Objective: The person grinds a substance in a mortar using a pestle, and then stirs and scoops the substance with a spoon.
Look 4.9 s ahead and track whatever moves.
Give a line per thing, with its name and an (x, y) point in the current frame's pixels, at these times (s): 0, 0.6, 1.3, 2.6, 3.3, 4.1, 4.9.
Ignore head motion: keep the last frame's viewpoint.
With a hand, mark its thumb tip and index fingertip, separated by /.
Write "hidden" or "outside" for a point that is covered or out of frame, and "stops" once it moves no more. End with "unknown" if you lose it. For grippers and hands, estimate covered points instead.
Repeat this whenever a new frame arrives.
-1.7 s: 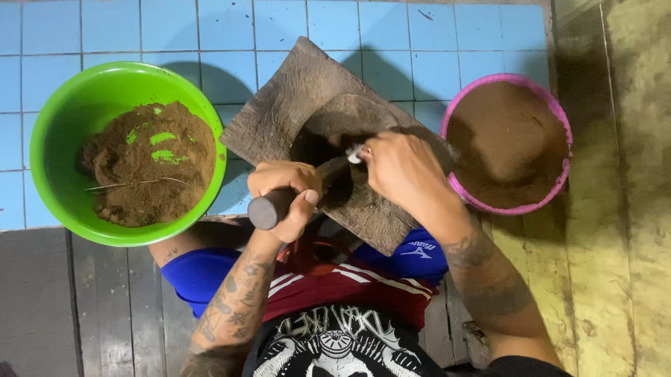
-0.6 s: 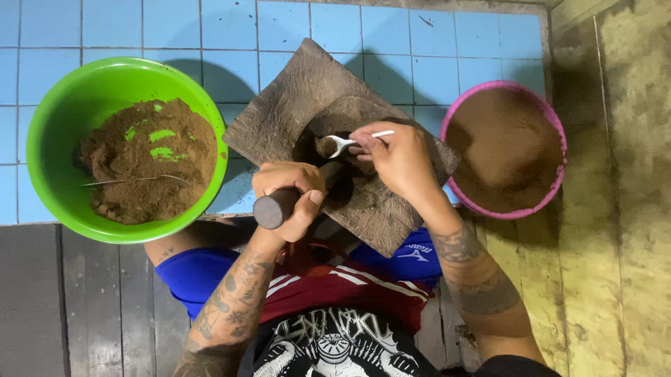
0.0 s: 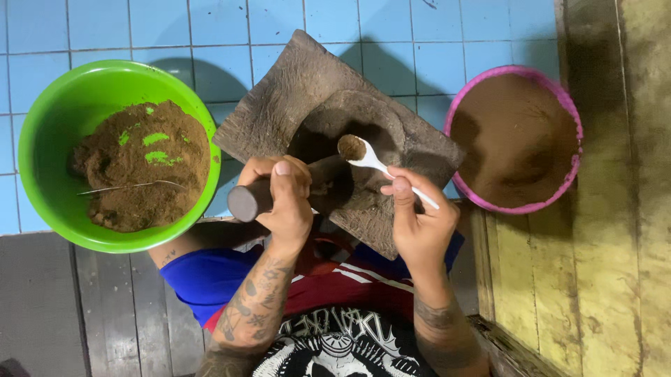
dark wooden pestle: (294, 182) (294, 185) (317, 233) (326, 199) (315, 288) (306, 275) (324, 260)
small white plastic spoon: (386, 171) (376, 180) (407, 161) (377, 119) (366, 128) (380, 120) (371, 120)
left hand: (284, 162)/(289, 185) (287, 167)/(290, 191) (314, 348)/(286, 356) (355, 206)/(336, 225) (352, 358)/(316, 356) (336, 349)/(314, 356) (346, 314)/(314, 306)
right hand: (400, 181)/(390, 171) (391, 185)/(378, 171) (419, 172)/(406, 166) (376, 113)/(368, 116) (366, 125)/(360, 130) (376, 118)/(372, 118) (368, 120)/(359, 127)

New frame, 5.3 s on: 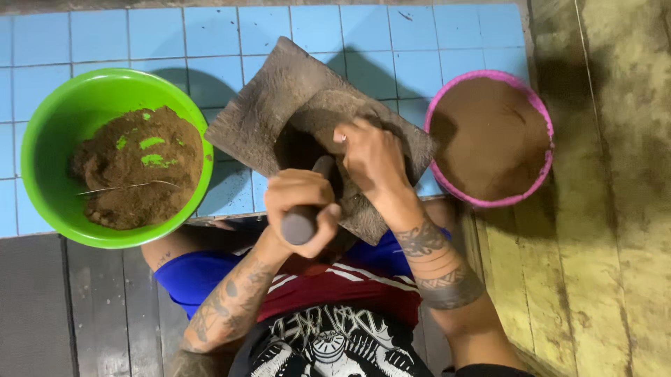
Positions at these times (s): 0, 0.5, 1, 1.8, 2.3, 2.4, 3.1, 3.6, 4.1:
dark wooden pestle: (312, 191) (308, 180) (287, 227) (296, 193) (297, 188) (297, 187) (274, 115) (273, 123) (274, 135)
small white plastic spoon: (344, 138) (349, 115) (336, 149) (285, 146) (342, 147) (345, 151) (336, 157) (348, 155) (345, 136)
left hand: (337, 210)/(323, 226) (328, 200)/(313, 221) (316, 287)/(282, 302) (327, 200)/(306, 219) (324, 200)/(303, 218) (324, 200)/(304, 218) (274, 70)/(267, 94) (270, 71)/(272, 100) (270, 97)/(269, 120)
right hand: (348, 139)/(337, 145) (350, 113)/(339, 118) (346, 156)/(322, 156) (291, 142)/(297, 147) (356, 150)/(356, 155) (360, 155)/(358, 162) (324, 153)/(328, 159) (341, 150)/(347, 162) (345, 134)/(343, 132)

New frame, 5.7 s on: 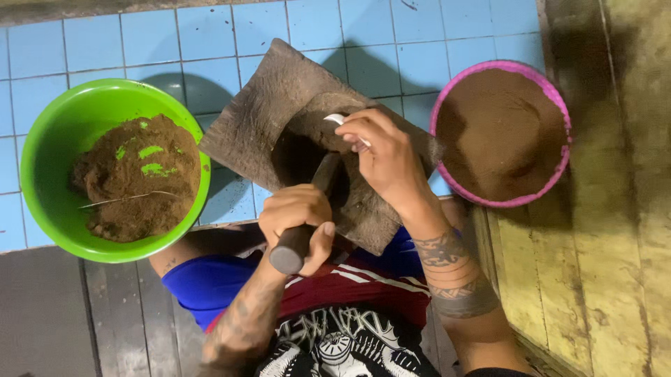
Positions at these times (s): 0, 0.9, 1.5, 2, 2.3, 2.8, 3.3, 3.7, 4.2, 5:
dark wooden pestle: (310, 203) (304, 209) (306, 205) (282, 281) (309, 198) (272, 280) (310, 208) (309, 218) (313, 209) (312, 212)
small white plastic spoon: (347, 129) (355, 138) (343, 134) (337, 146) (346, 125) (342, 141) (333, 143) (321, 164) (320, 163) (283, 141)
left hand: (335, 219)/(330, 231) (322, 220)/(317, 241) (324, 223)/(311, 240) (267, 308)/(276, 339) (334, 222)/(321, 237) outside (339, 235)/(324, 249) (299, 225)/(300, 186) (314, 173)/(309, 158) (289, 138)/(288, 132)
right hand: (355, 130)/(339, 133) (352, 129)/(343, 138) (354, 132)/(335, 131) (344, 141)/(330, 146) (346, 127)/(338, 132) (340, 140)/(337, 147) (332, 142)/(327, 139) (321, 166)/(317, 161) (315, 163)/(311, 162) (262, 250)/(283, 245)

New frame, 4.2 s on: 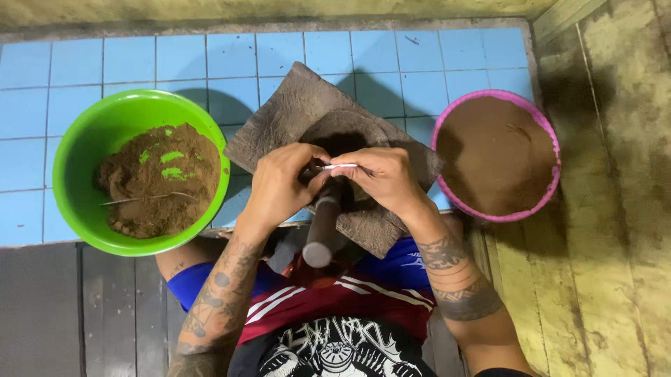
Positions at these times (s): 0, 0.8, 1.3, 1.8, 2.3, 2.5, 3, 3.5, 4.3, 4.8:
dark wooden pestle: (326, 209) (326, 211) (392, 232) (363, 191) (364, 196) (393, 193) (390, 188) (427, 207) (389, 198) (364, 188)
small white plastic spoon: (335, 167) (304, 146) (306, 146) (305, 145) (296, 147) (304, 143) (313, 145) (311, 150) (318, 163) (321, 148)
left hand: (328, 177)/(325, 162) (309, 144)/(309, 138) (303, 146)/(305, 143) (307, 145)/(303, 140) (299, 144)/(294, 137) (305, 144)/(299, 140) (314, 149)/(311, 145) (312, 153)/(309, 148) (311, 164)/(309, 159) (313, 156)/(315, 159)
right hand: (333, 165)/(329, 163) (284, 237)/(302, 234) (378, 254)/(384, 262) (353, 188)/(363, 215) (353, 202)/(362, 219) (397, 210)/(410, 212) (399, 187)/(403, 205) (440, 220)/(447, 238) (382, 210)/(397, 240) (337, 186)/(356, 217)

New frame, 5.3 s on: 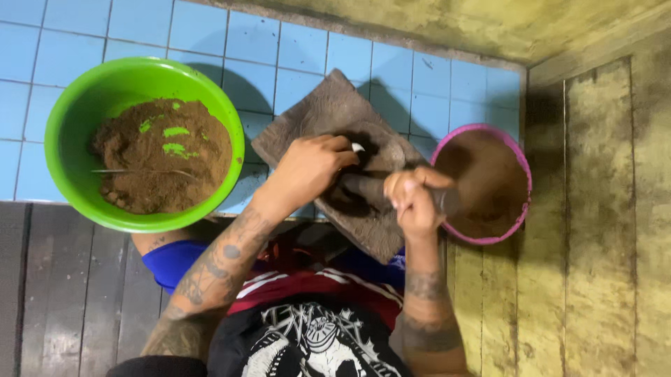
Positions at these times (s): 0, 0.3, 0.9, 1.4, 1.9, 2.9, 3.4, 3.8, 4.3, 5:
dark wooden pestle: (393, 194) (419, 223) (394, 219) (387, 219) (426, 262) (389, 222) (426, 255) (362, 238) (386, 213) (408, 228)
small white plastic spoon: (352, 149) (354, 149) (357, 149) (360, 149) (363, 174) (364, 148) (361, 180) (365, 169) (370, 153) (359, 166)
left hand: (344, 160)/(348, 167) (343, 175)/(347, 180) (333, 182)/(332, 182) (349, 167)/(352, 166) (340, 187)/(351, 183) (356, 166)/(360, 164) (351, 186)/(354, 187) (341, 178)/(339, 177) (356, 170)/(357, 168) (356, 173)/(353, 167)
right hand: (405, 185)/(410, 208) (434, 229)/(437, 244) (395, 216)/(395, 236) (380, 216)/(385, 240) (434, 299)/(432, 306) (375, 221)/(381, 241) (432, 294)/(434, 303) (340, 245)/(354, 263) (365, 213)/(372, 230) (410, 226)/(414, 246)

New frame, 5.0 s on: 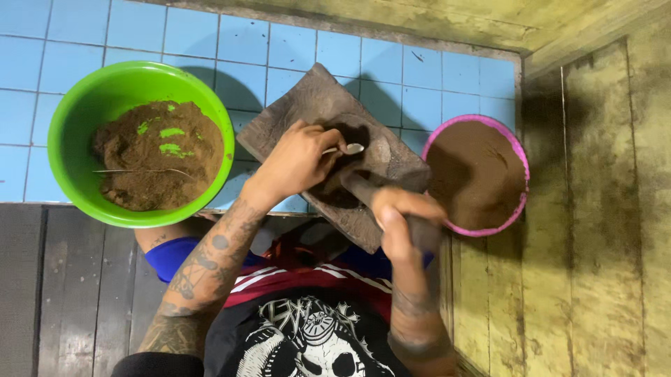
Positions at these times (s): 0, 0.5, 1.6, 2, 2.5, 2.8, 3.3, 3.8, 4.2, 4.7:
dark wooden pestle: (385, 205) (383, 243) (337, 196) (374, 214) (373, 205) (360, 227) (363, 222) (349, 198) (367, 241) (346, 214)
small white plastic spoon: (342, 150) (333, 170) (328, 128) (324, 125) (334, 134) (339, 139) (341, 137) (344, 135) (329, 170) hidden
left hand: (339, 157)/(336, 151) (320, 164)/(331, 162) (329, 136)/(329, 134) (314, 138)/(324, 123) (319, 151)/(331, 145) (320, 152)/(335, 146) (328, 159)/(337, 153) (328, 155)/(345, 149) (317, 160)/(335, 153) (320, 143)/(328, 141)
right hand: (385, 203)/(392, 224) (389, 294)/(399, 295) (314, 206)/(331, 227) (367, 248)/(384, 260) (383, 225)/(393, 218) (370, 246)/(384, 253) (358, 258)/(368, 270) (336, 210)/(350, 226) (372, 294)/(381, 294) (327, 239)/(341, 256)

